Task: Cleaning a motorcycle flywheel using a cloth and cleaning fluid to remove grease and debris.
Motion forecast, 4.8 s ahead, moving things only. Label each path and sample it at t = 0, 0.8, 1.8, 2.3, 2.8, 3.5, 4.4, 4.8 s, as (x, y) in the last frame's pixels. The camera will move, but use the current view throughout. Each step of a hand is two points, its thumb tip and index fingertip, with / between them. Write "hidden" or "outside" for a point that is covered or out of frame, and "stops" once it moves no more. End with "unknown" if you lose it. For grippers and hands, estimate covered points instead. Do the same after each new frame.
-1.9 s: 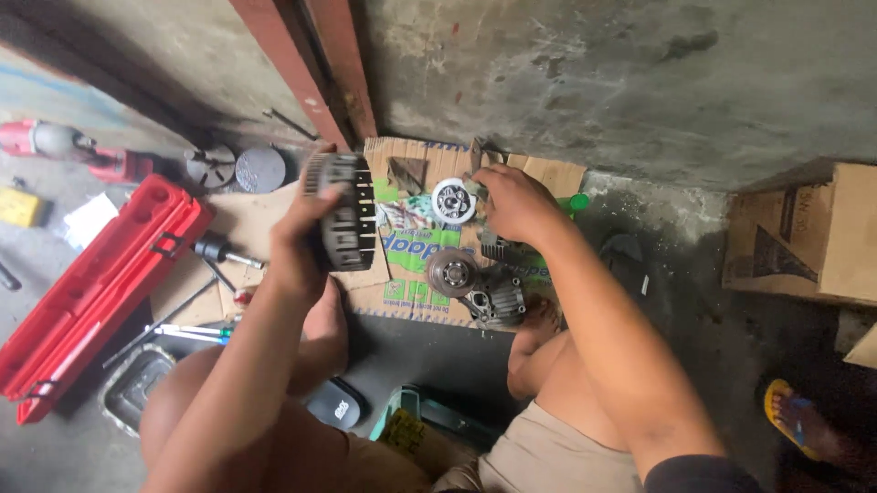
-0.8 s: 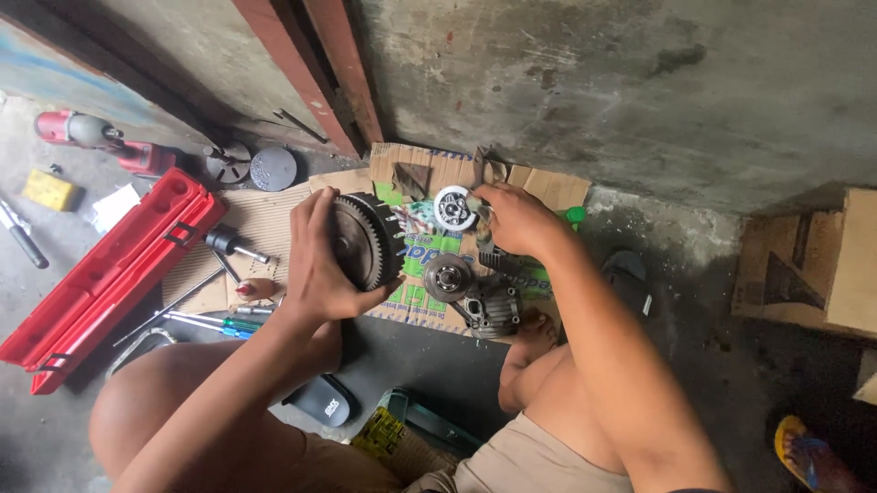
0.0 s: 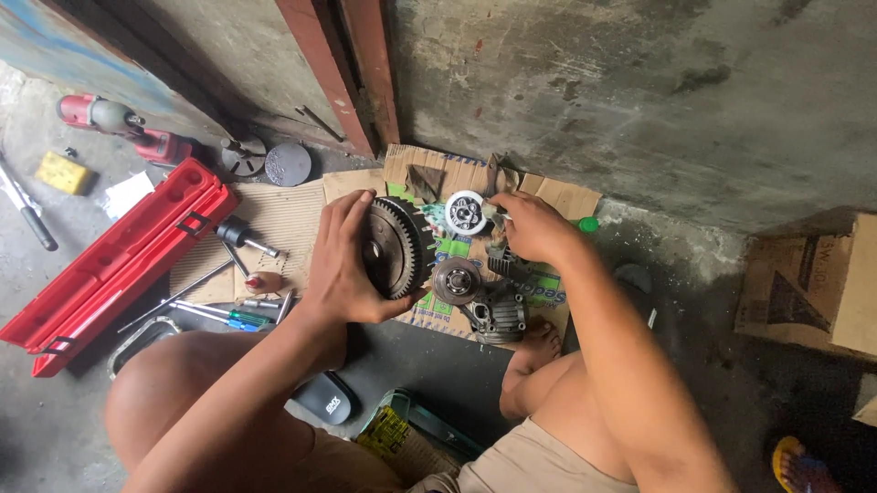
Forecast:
toothed metal flywheel: (388, 248) (402, 247) (454, 233) (438, 219) (417, 221) (364, 233) (401, 286) (411, 288)
green plastic bottle: (582, 227) (582, 227) (582, 227) (582, 227) (574, 233) (584, 215) (111, 416) (67, 365)
stained white cloth: (496, 223) (495, 238) (483, 247) (477, 252) (477, 252) (477, 252) hidden hidden
left hand: (423, 289)/(371, 191) (436, 286)/(389, 184) (408, 204)/(440, 190) (399, 191)/(426, 184) (371, 196)/(400, 186) (300, 218)/(333, 198) (320, 260)/(373, 248) (337, 256)/(356, 253)
right hand: (511, 218)/(494, 198) (510, 232)/(493, 214) (503, 229)/(488, 200) (560, 247)/(583, 251) (567, 232)/(584, 234) (590, 186)/(606, 184) (456, 306)/(470, 262) (474, 297)/(484, 261)

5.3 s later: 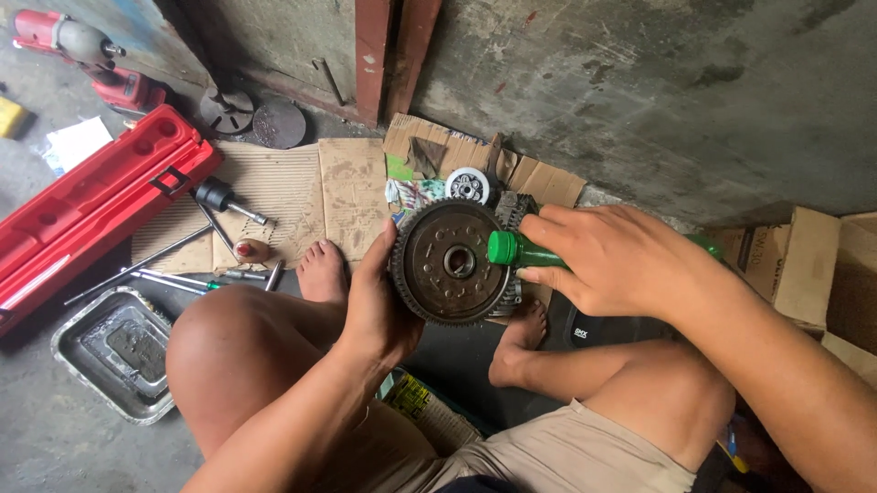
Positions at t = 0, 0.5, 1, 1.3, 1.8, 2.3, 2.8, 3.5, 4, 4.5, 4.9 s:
toothed metal flywheel: (455, 262) (455, 265) (458, 265) (456, 264) (459, 265) (453, 264) (441, 251) (450, 252) (457, 248) (472, 236) (461, 241)
green plastic bottle: (578, 251) (589, 256) (587, 257) (574, 256) (572, 228) (610, 226) (579, 253) (595, 245) stops
stained white cloth: (476, 230) (476, 230) (476, 230) (476, 230) (476, 230) (476, 230) (476, 230) (476, 230) (516, 214) (599, 178) (563, 209)
left hand: (381, 218)/(435, 220) (384, 219)/(439, 225) (385, 217)/(440, 225) (385, 217)/(440, 224) (387, 219)/(439, 225) (382, 225)/(425, 228) (373, 215)/(413, 215) (374, 219)/(378, 217) (386, 214)/(403, 215) (406, 205)/(450, 202) (395, 205)/(427, 206)
right hand: (531, 266)/(532, 243) (532, 268)/(535, 250) (532, 267)/(539, 248) (535, 268)/(535, 245) (561, 242)/(538, 213) (604, 224)/(618, 220) (571, 262)/(597, 255) (479, 242)/(493, 233) (497, 206)/(497, 205) (592, 185)/(606, 127) (562, 179)/(557, 164)

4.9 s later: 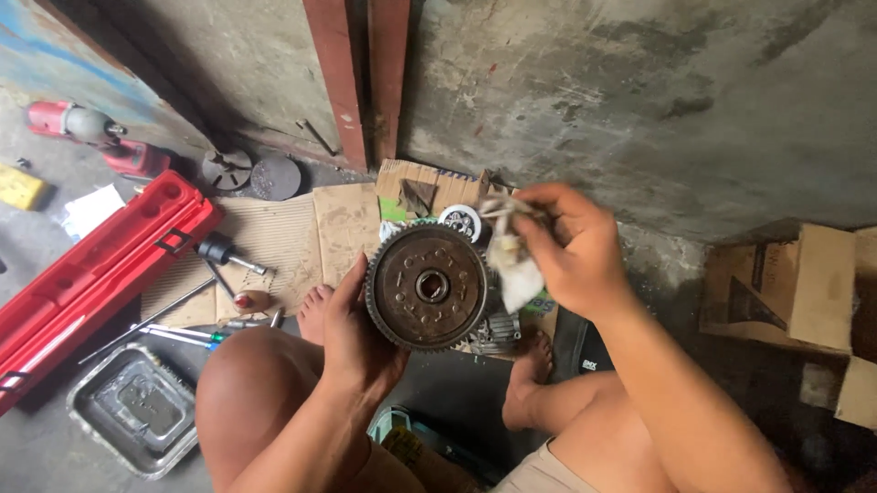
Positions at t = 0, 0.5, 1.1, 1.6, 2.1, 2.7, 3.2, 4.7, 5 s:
toothed metal flywheel: (428, 286) (435, 288) (427, 284) (423, 279) (418, 273) (431, 289) (431, 284) (412, 274) (416, 266)
stained white cloth: (513, 255) (484, 241) (454, 267) (449, 295) (440, 294) (448, 248) (454, 244) (441, 283) (449, 251)
left hand: (356, 258)/(395, 253) (363, 256)/(405, 252) (360, 252)/(408, 248) (355, 251)/(400, 244) (344, 251)/(387, 241) (358, 255)/(408, 254) (356, 243)/(408, 245) (341, 243)/(392, 235) (339, 243)/(392, 237)
right hand: (511, 224)/(504, 210) (496, 245)/(474, 246) (466, 290)/(458, 293) (459, 322)/(449, 319) (465, 313)/(452, 318) (472, 269)/(452, 267) (469, 269)/(454, 265) (448, 300)/(440, 302) (460, 280)/(450, 280)

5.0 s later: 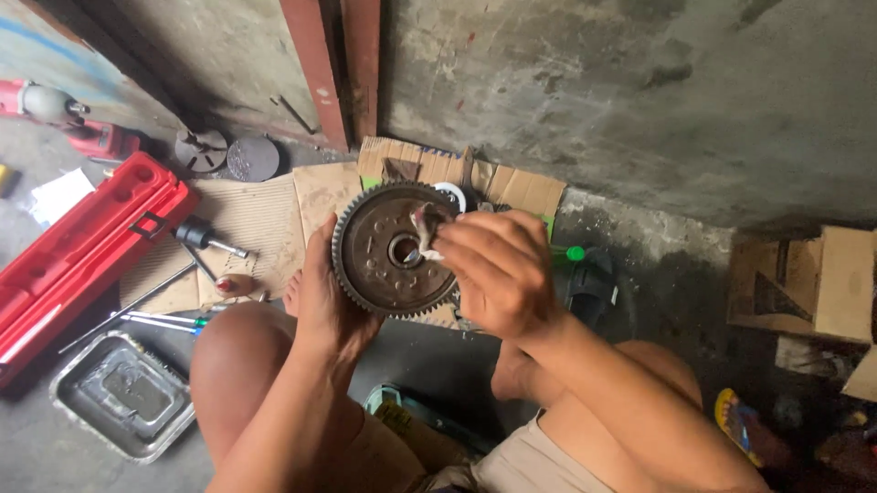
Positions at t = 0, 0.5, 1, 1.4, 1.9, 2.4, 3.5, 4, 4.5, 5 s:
toothed metal flywheel: (399, 249) (403, 256) (397, 255) (391, 254) (395, 257) (392, 252) (406, 255) (452, 270) (428, 292) (410, 272)
stained white cloth: (429, 231) (419, 237) (420, 245) (423, 249) (431, 246) (421, 273) (454, 237) (481, 225) (455, 232) (444, 261)
left hand: (320, 227)/(374, 221) (330, 222)/(384, 220) (331, 219)/(384, 220) (328, 224)/(374, 218) (332, 225)/(372, 215) (326, 223)/(371, 211) (342, 210)/(389, 215) (473, 369)/(390, 203) (449, 337)/(393, 290) (447, 335)/(382, 264)
right hand: (440, 260)/(431, 260) (435, 258)/(417, 237) (439, 308)/(422, 241) (452, 334)/(436, 269) (445, 330)/(433, 267) (442, 347)/(425, 286) (467, 255)/(459, 218) (510, 227)/(486, 206) (468, 282)/(471, 256) (462, 289)/(455, 287)

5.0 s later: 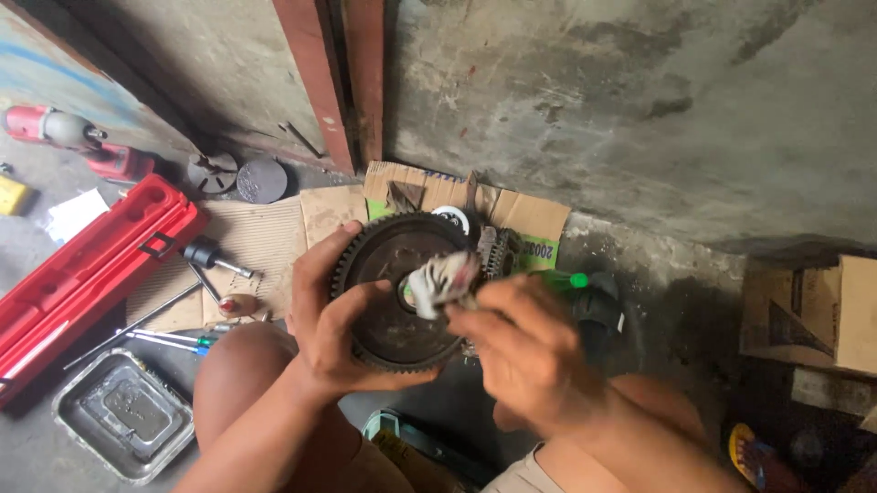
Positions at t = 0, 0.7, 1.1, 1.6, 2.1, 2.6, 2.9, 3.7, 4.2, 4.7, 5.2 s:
toothed metal flywheel: (410, 290) (407, 287) (408, 302) (410, 301) (418, 311) (422, 308) (397, 296) (411, 296) (409, 296) (404, 303) (415, 303)
stained white cloth: (444, 281) (441, 275) (498, 247) (466, 283) (456, 267) (444, 265) (448, 269) (438, 258) (435, 276) (443, 283) (449, 276)
left hand: (446, 354)/(381, 283) (445, 349)/(370, 278) (444, 369)/(357, 282) (446, 366)/(371, 281) (444, 376)/(375, 292) (450, 370)/(383, 291) (437, 365)/(361, 282) (447, 362)/(373, 283) (445, 363)/(370, 278) (440, 365)/(364, 282) (448, 372)/(371, 279)
right hand: (462, 309)/(454, 308) (468, 298)/(461, 301) (513, 255)/(515, 254) (467, 304)/(467, 311) (465, 285)/(459, 277) (459, 300)/(440, 264) (465, 320)/(452, 279) (451, 327)/(437, 264) (456, 334)/(433, 275) (477, 336)/(439, 286) (483, 335)/(443, 285)

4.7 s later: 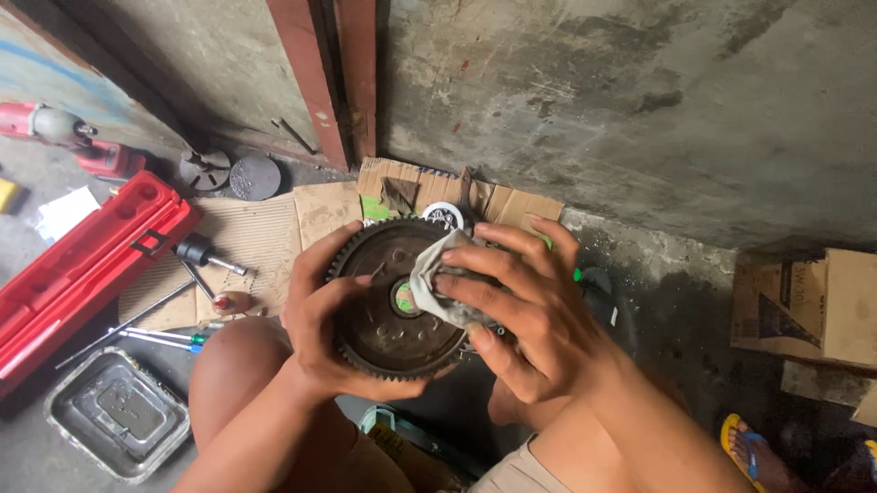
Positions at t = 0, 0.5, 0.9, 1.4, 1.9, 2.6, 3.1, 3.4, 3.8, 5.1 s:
toothed metal flywheel: (404, 297) (415, 297) (409, 287) (417, 287) (426, 316) (426, 316) (429, 320) (430, 314) (431, 287) (436, 276)
stained white cloth: (444, 278) (449, 271) (457, 282) (455, 255) (519, 264) (515, 253) (527, 243) (478, 268) (472, 254) (480, 262)
left hand: (439, 360)/(364, 276) (447, 367)/(371, 273) (441, 350)/(367, 266) (445, 354)/(382, 270) (441, 358)/(374, 279) (421, 377)/(379, 293) (446, 380)/(378, 295) (446, 380)/(387, 287) (455, 346)/(393, 264) (467, 337)/(402, 257)
right hand: (477, 331)/(439, 281) (484, 329)/(444, 280) (472, 338)/(453, 299) (463, 295)/(457, 267) (504, 300)/(491, 294) (542, 271)/(507, 273) (526, 262)/(543, 243) (486, 298)/(488, 290) (490, 280)/(491, 273) (485, 290)/(490, 291)

